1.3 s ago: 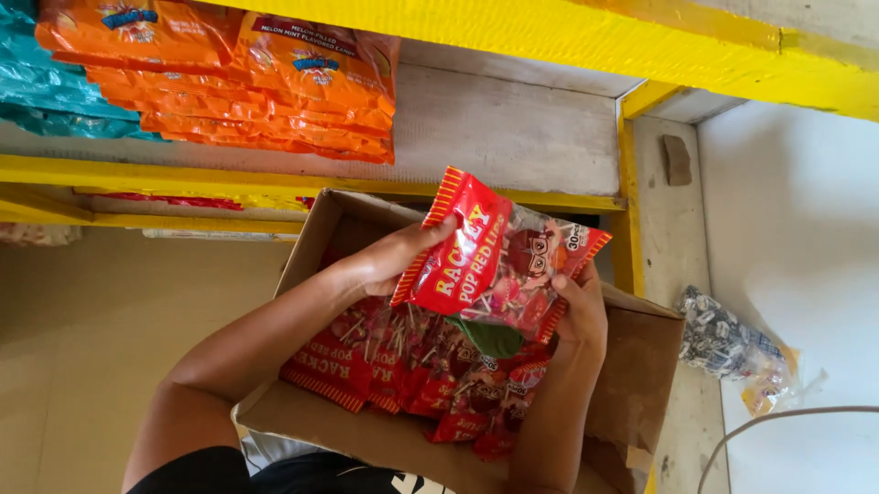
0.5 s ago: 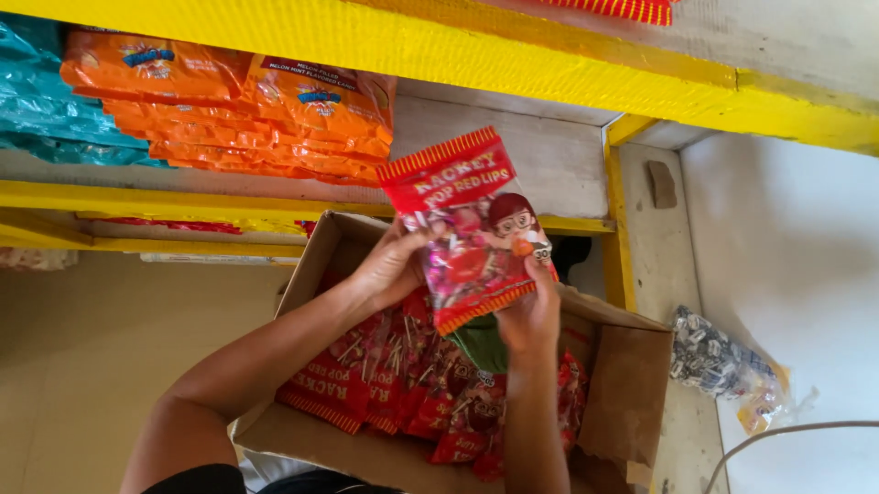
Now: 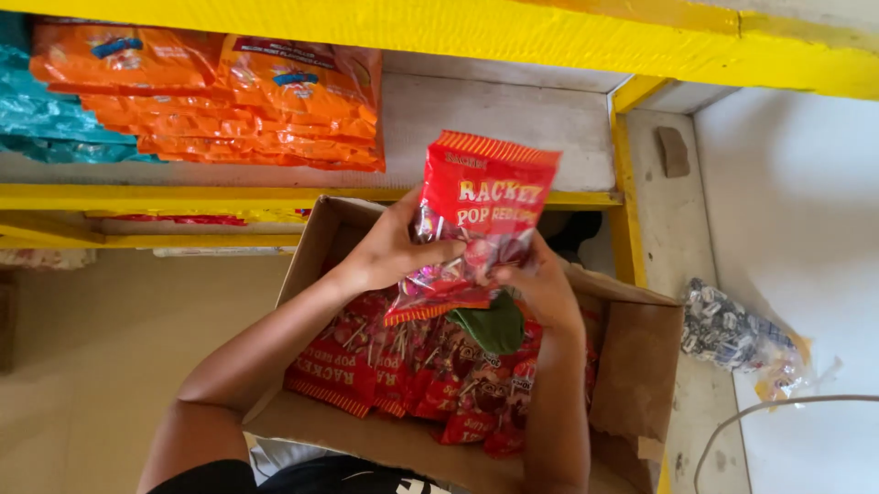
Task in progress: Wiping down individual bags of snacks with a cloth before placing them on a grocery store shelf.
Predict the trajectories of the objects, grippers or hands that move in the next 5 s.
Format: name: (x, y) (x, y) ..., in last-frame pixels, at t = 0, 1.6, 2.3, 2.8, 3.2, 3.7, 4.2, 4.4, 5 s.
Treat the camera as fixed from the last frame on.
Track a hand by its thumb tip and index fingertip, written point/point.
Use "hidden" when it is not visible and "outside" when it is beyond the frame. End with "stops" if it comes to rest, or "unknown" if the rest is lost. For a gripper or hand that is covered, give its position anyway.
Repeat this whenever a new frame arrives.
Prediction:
red Rackey lollipop bag: (474, 231) (498, 242) outside outside outside outside outside outside hidden
left hand: (472, 259)/(466, 202) (479, 302)/(474, 222) outside unknown
right hand: (489, 281)/(506, 226) (514, 279)/(534, 246) outside outside outside outside outside outside (771, 152)/(734, 133)

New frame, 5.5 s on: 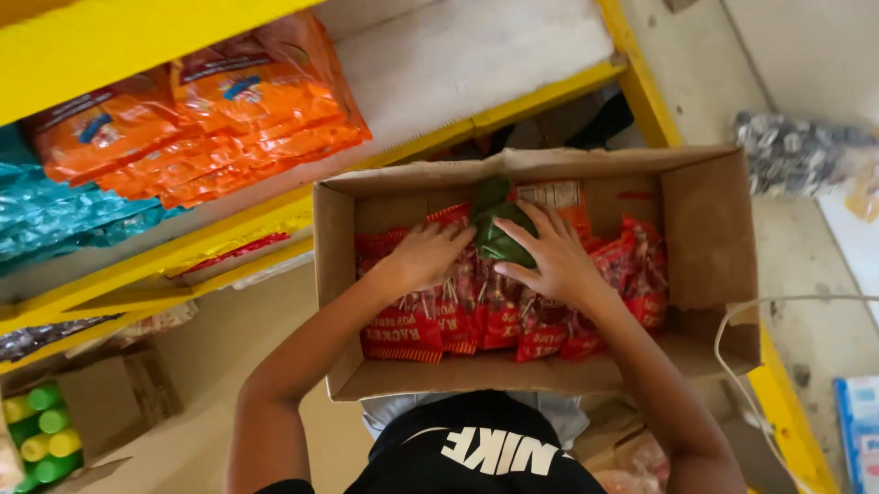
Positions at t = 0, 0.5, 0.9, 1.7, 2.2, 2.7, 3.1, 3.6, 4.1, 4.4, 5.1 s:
green cloth: (501, 228) (526, 219) (513, 262) (521, 269) (462, 267) (452, 278) (451, 269) (453, 263) stops
red Rackey lollipop bag: (463, 247) (457, 261) (456, 288) (465, 268) (456, 257) (445, 260) (438, 261) (438, 256) (439, 275) (437, 275) (431, 274)
left hand: (452, 266)/(469, 229) (436, 252)/(432, 235) (450, 278)/(446, 276) (463, 273)/(486, 226) (391, 247)/(441, 260) (376, 256)/(434, 268) (374, 253)/(434, 264) (378, 256)/(439, 258) (392, 268)/(452, 277) (391, 272)/(451, 275) (390, 274)/(456, 268)
right hand: (503, 265)/(499, 220) (540, 230)/(536, 206) (515, 260)/(521, 229) (524, 232)/(516, 224) (418, 284)/(407, 256) (413, 302)/(402, 274) (418, 282)/(411, 261) (432, 282)/(416, 261) (448, 273)/(441, 243) (424, 299)/(416, 259) (439, 278)/(434, 243)

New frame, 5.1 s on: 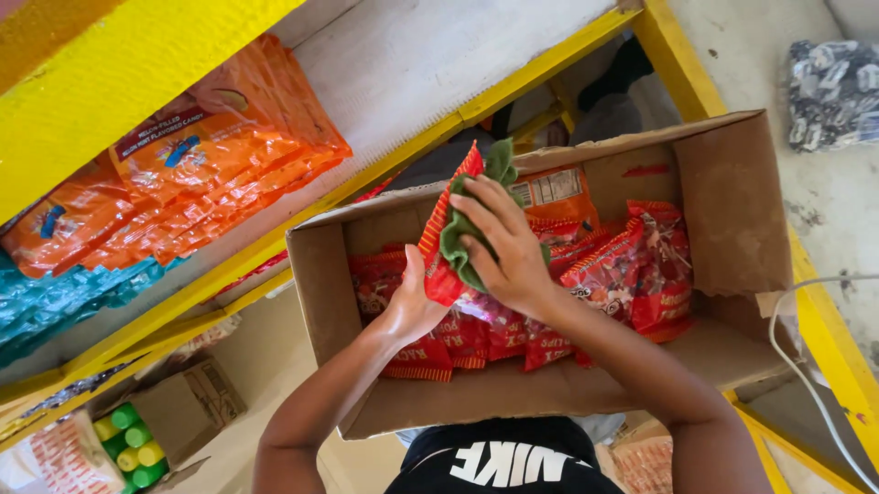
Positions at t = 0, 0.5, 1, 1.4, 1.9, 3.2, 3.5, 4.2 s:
green cloth: (481, 217) (485, 218) (489, 207) (543, 200) (477, 255) (442, 274) (449, 202) (488, 157)
red Rackey lollipop bag: (453, 233) (455, 231) (461, 262) (498, 279) (479, 313) (451, 207) (438, 238) (431, 233)
left hand: (405, 241)/(483, 221) (413, 250)/(477, 232) (450, 284)/(483, 255) (441, 327)/(508, 233) (464, 316)/(485, 311) (368, 234)/(430, 230) (379, 228)/(453, 222) (372, 222)/(426, 206)
right hand: (461, 239)/(450, 200) (451, 263)/(439, 215) (473, 226)/(476, 171) (531, 177)/(557, 137) (449, 288)/(460, 251) (433, 303)/(409, 258) (448, 210)/(439, 157) (477, 110)/(490, 59)

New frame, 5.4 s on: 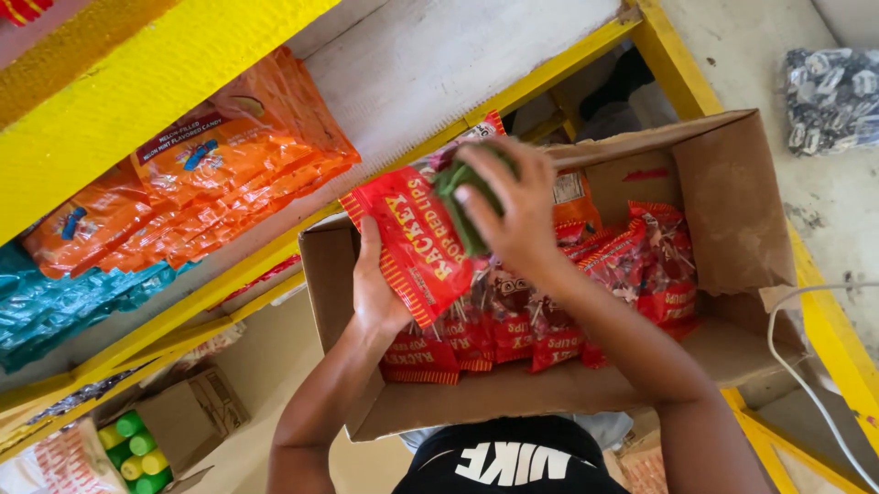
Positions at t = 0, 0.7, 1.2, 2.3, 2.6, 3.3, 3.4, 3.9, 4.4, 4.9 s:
green cloth: (471, 192) (478, 187) (446, 222) (460, 215) (430, 248) (453, 237) (472, 224) (493, 220) (503, 212) (475, 262)
red Rackey lollipop bag: (433, 222) (433, 217) (452, 215) (435, 218) (429, 198) (476, 234) (464, 257) (459, 274) (462, 269) (453, 295)
left hand: (363, 211)/(419, 209) (357, 207)/(409, 203) (373, 235)/(437, 226) (337, 226)/(402, 211) (329, 228)/(375, 209) (397, 268)/(454, 246) (406, 257)/(480, 261) (395, 266)/(450, 282) (432, 245)/(446, 243) (430, 274)/(453, 263)
right hand: (460, 187)/(458, 150) (468, 187)/(476, 147) (416, 268)/(408, 234) (441, 242)/(436, 203) (403, 296)/(394, 259) (421, 282)/(428, 235) (447, 240)/(457, 188) (474, 239)/(468, 166) (489, 211)/(492, 159) (460, 293)/(450, 207)

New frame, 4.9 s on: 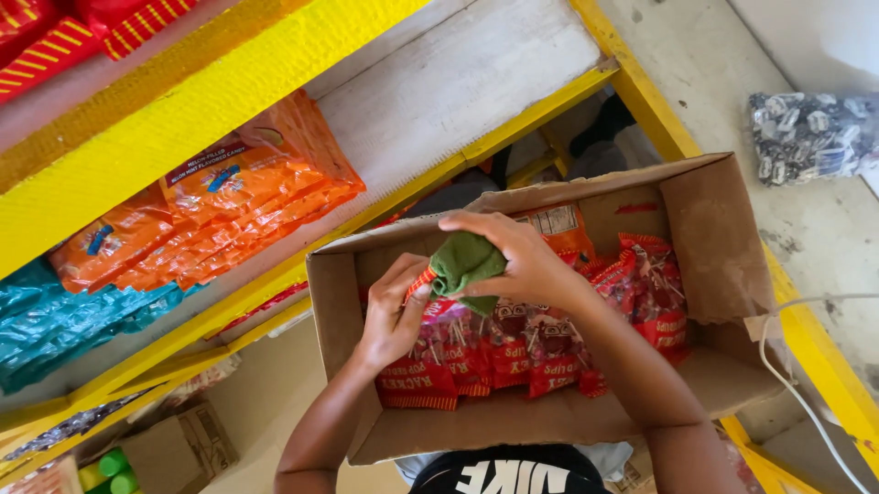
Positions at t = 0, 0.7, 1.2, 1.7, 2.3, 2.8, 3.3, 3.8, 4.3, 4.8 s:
green cloth: (467, 268) (478, 267) (519, 243) (519, 197) (439, 238) (447, 230) (404, 269) (418, 252) (433, 237) (409, 282)
red Rackey lollipop bag: (446, 299) (432, 287) (449, 256) (445, 203) (443, 206) (439, 206) (430, 209) (429, 214) (391, 214) (401, 217)
left hand: (425, 279)/(446, 270) (392, 274)/(419, 265) (374, 285)/(396, 240) (425, 257)/(437, 208) (409, 233)/(427, 206) (414, 228)/(435, 222) (370, 209)/(426, 208) (369, 219)/(421, 218) (361, 240)/(393, 227) (360, 224)/(411, 221)
right hand: (453, 297)/(443, 217) (465, 296)/(443, 229) (495, 253)/(492, 204) (499, 184)/(506, 163) (422, 242)/(421, 204) (438, 227)/(449, 175) (393, 298)/(377, 261) (410, 274)/(401, 232) (426, 251)/(414, 202) (406, 302)/(386, 270)

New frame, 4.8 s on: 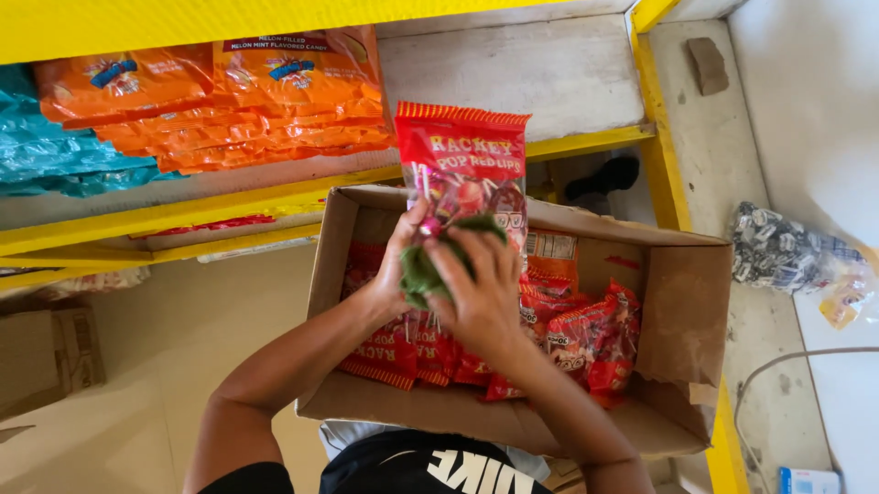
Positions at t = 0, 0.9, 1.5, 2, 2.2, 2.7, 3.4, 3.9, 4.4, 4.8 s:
green cloth: (442, 258) (461, 247) (437, 269) (507, 231) (489, 234) (521, 219) (535, 217) (500, 228) (465, 244) (542, 218)
red Rackey lollipop bag: (463, 195) (490, 220) (492, 222) (467, 267) (473, 270) (470, 263) (479, 266) (462, 274) (456, 228) (475, 244)
left hand: (424, 183)/(467, 203) (441, 190)/(485, 225) (451, 224)/(483, 218) (486, 245)/(495, 216) (470, 290)/(486, 258) (463, 285)/(482, 283) (465, 296)/(480, 301) (465, 271)/(484, 272) (418, 214)/(438, 230) (432, 216)/(439, 259)
right hand: (427, 276)/(429, 237) (441, 268)/(446, 213) (419, 281)/(427, 233) (504, 222)/(518, 181) (483, 229)/(494, 193) (508, 215)/(525, 183) (527, 204)/(543, 178) (493, 223)/(512, 188) (448, 251)/(460, 213) (530, 205)/(551, 176)

